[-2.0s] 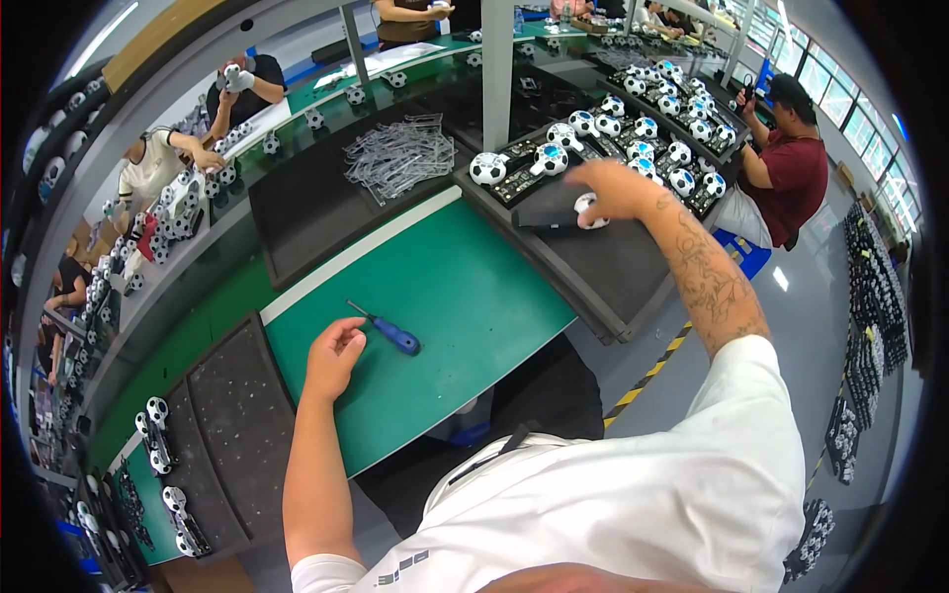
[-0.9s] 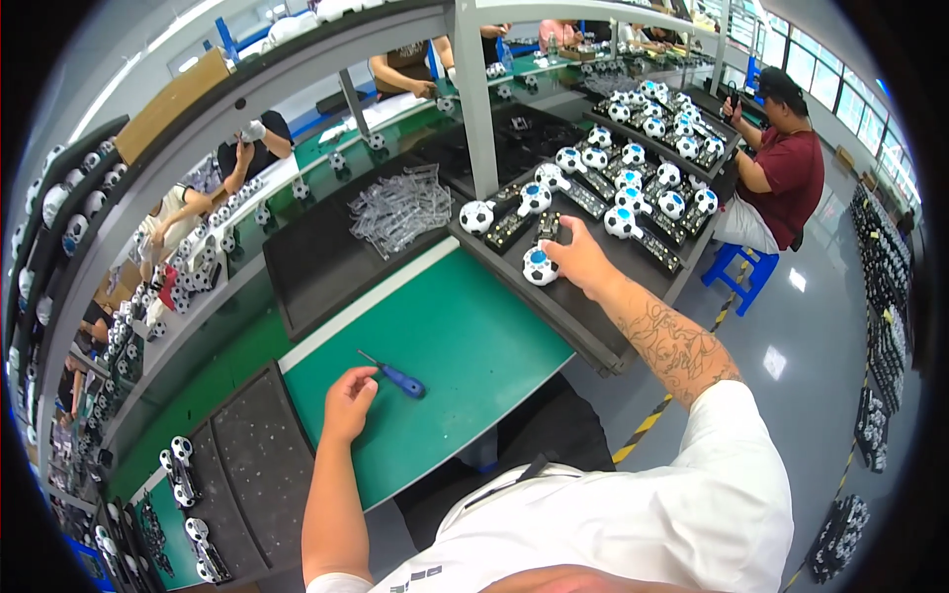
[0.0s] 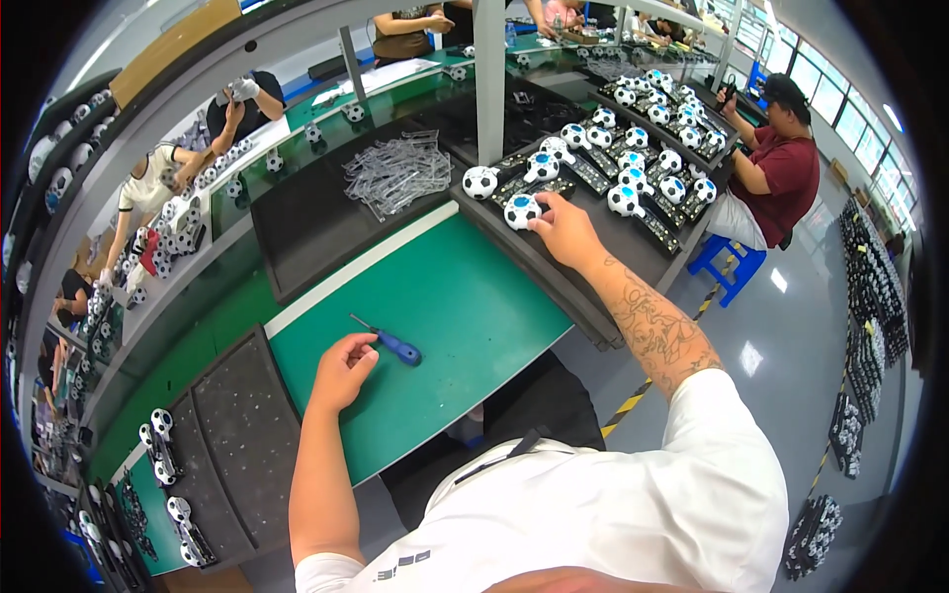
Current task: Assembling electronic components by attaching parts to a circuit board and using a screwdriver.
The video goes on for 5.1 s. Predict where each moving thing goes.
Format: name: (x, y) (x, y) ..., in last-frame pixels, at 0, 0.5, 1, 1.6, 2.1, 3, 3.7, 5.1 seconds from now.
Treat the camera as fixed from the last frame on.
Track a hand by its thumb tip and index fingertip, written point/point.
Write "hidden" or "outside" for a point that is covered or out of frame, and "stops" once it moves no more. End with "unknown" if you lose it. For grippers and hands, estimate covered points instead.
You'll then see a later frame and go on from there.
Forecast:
blue-handled screwdriver: (389, 341) (389, 341) (376, 334) (384, 352) (379, 349) (425, 269) (409, 285) (451, 290)
soccer-ball lamp with black circuit base: (163, 431) (163, 431) (163, 431) (162, 437) (166, 435) (374, 278) (352, 294) (330, 329)
left hand: (371, 357)/(374, 342) (386, 347)/(383, 333) (256, 361)/(244, 342) (181, 453)/(163, 445) (193, 447)/(189, 449) (332, 321)/(321, 289) (343, 321)/(353, 304) (346, 323)/(358, 316)
right hand: (534, 230)/(543, 195) (502, 326)/(506, 336) (406, 368)/(389, 346) (400, 369)/(385, 356) (392, 360)/(381, 340) (394, 286)/(388, 285) (384, 314)/(397, 305) (446, 314)/(449, 313)

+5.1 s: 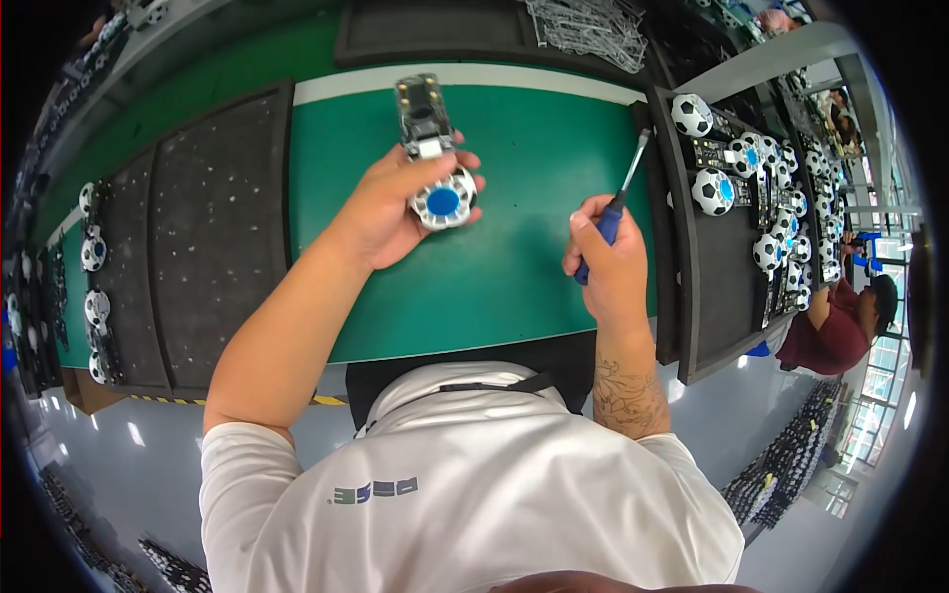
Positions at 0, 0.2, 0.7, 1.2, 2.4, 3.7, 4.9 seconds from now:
blue-handled screwdriver: (612, 212) (593, 186) (532, 174) (508, 240) (516, 248) (500, 241) (500, 241)
soccer-ball lamp with black circuit base: (433, 156) (472, 179) (486, 213) (443, 151) (442, 155) (427, 148) (413, 149)
clear plastic cover: (423, 110) (481, 140) (493, 199) (434, 121) (435, 128) (415, 115) (394, 129)
left hand: (451, 152)/(465, 148) (485, 222)/(489, 197) (482, 278)/(498, 248) (475, 199)/(472, 167) (480, 206)/(469, 178) (460, 185)/(461, 160) (468, 198)/(461, 171)
right hand: (573, 223)/(574, 222) (558, 189)/(551, 170) (507, 197)/(499, 183) (521, 261)/(508, 226) (523, 273)/(518, 231) (499, 261)/(492, 216) (506, 268)/(494, 227)

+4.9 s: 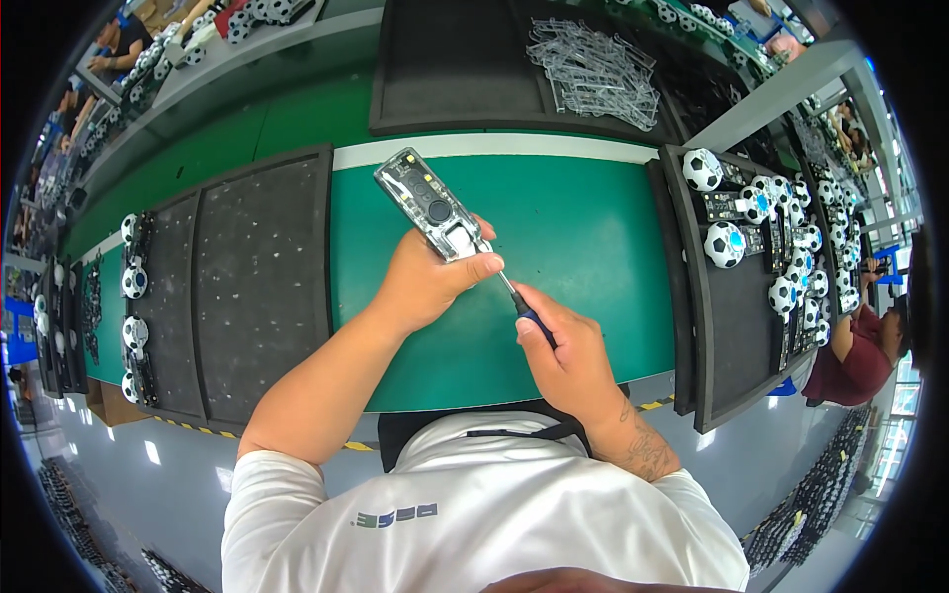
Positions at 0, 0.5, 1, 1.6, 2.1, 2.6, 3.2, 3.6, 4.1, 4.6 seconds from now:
blue-handled screwdriver: (522, 305) (513, 307) (513, 304) (517, 300) (532, 302) (543, 301) (545, 302) (533, 266) (546, 276) (542, 289)
soccer-ball lamp with black circuit base: (442, 219) (444, 229) (442, 228) (450, 224) (464, 227) (475, 242) (483, 253) (437, 211) stops
clear plastic cover: (424, 199) (427, 199) (428, 197) (440, 207) (464, 215) (490, 233) (578, 249) (634, 261) stops
left hand: (492, 266)/(486, 239) (492, 262)/(491, 250) (485, 261)/(486, 250) (505, 291)/(494, 251) (512, 294)/(489, 255) (492, 285)/(474, 266) (482, 285)/(468, 265) (477, 258)/(450, 245) stops
right hand: (527, 330)/(516, 292) (517, 328)/(504, 297) (514, 331)/(498, 306) (519, 323)/(513, 293) (539, 329)/(528, 304) (563, 322)/(547, 316) (568, 315)/(551, 316) (550, 286)/(533, 271) (565, 300)/(576, 262) (742, 302)/(750, 292)

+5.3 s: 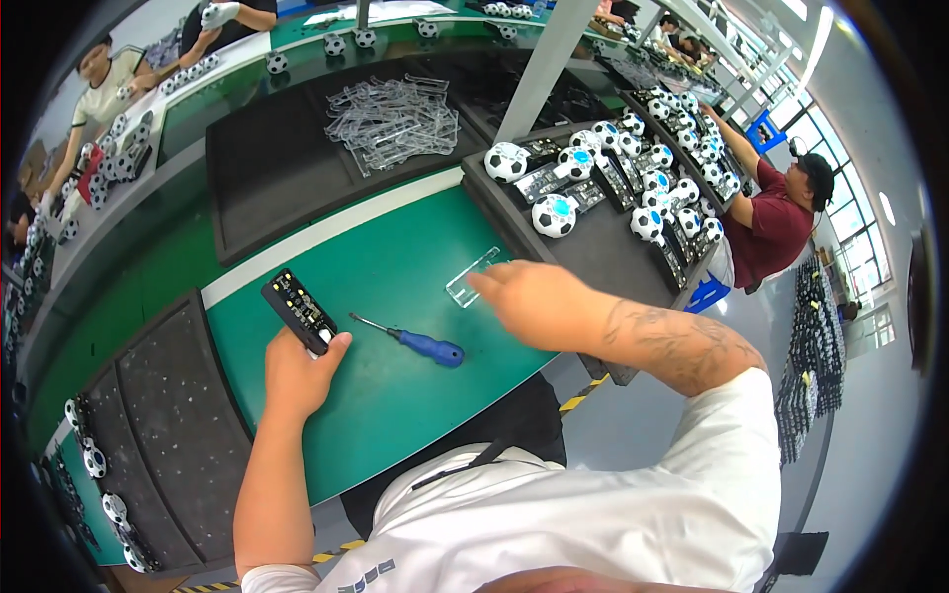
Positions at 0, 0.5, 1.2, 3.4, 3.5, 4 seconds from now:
soccer-ball lamp with black circuit base: (302, 316) (306, 317) (324, 331) (588, 229) stops
left hand: (341, 343)/(323, 343) (343, 344)/(327, 347) (371, 363)/(351, 348) (356, 365)/(369, 362) (355, 358)/(360, 374) (357, 325)/(429, 330)
right hand: (501, 309)/(476, 279) (485, 295)/(475, 288) (396, 330)/(367, 290) (587, 256)/(589, 263) (588, 250)/(585, 265) (350, 470)/(312, 428)

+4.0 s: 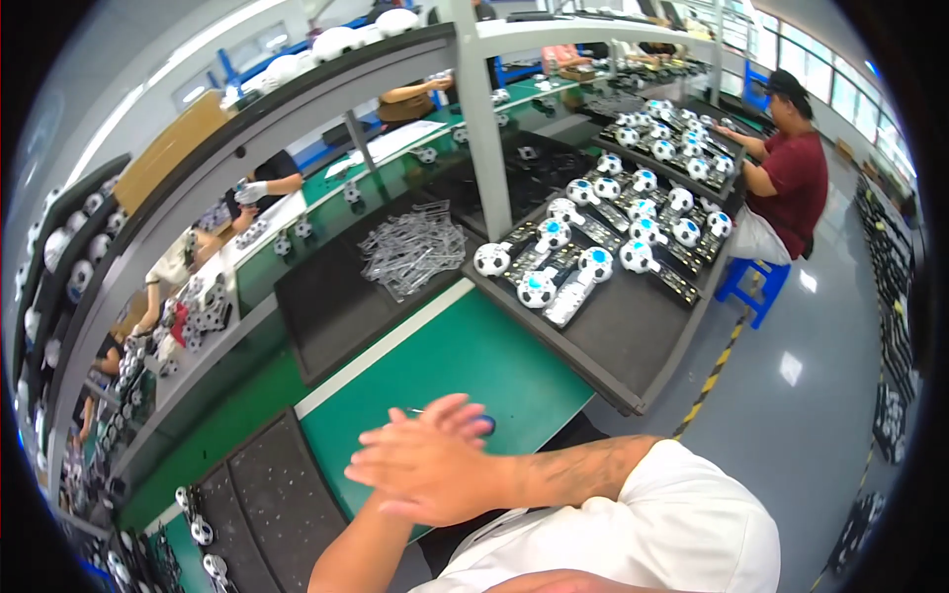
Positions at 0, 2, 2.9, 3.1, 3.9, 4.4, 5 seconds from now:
blue-handled screwdriver: (477, 423) (477, 423) (473, 402) (477, 395) (533, 364) (553, 367) (496, 371)
soccer-ball lamp with black circuit base: (220, 574) (220, 574) (206, 521) (278, 454) (498, 435) (480, 371) (441, 391)
left hand: (398, 406)/(458, 404) (306, 472)/(303, 478) (222, 526)/(212, 525) (286, 466)/(278, 451) (468, 493)/(469, 474) (409, 420)/(427, 396) (424, 411)/(408, 391)
right hand: (384, 496)/(356, 465) (470, 485)/(524, 544) (471, 418)/(465, 402) (477, 410)/(469, 394) (496, 412)/(480, 394) (498, 367)/(480, 352) (472, 403)/(459, 376)

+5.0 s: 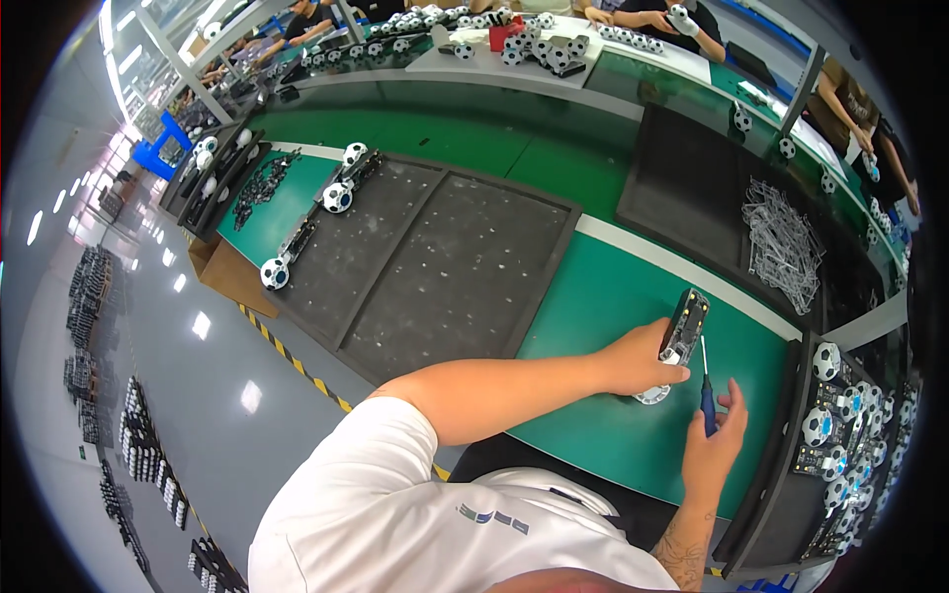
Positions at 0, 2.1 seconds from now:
blue-handled screwdriver: (707, 393) (679, 390)
soccer-ball lamp with black circuit base: (672, 353) (608, 327)

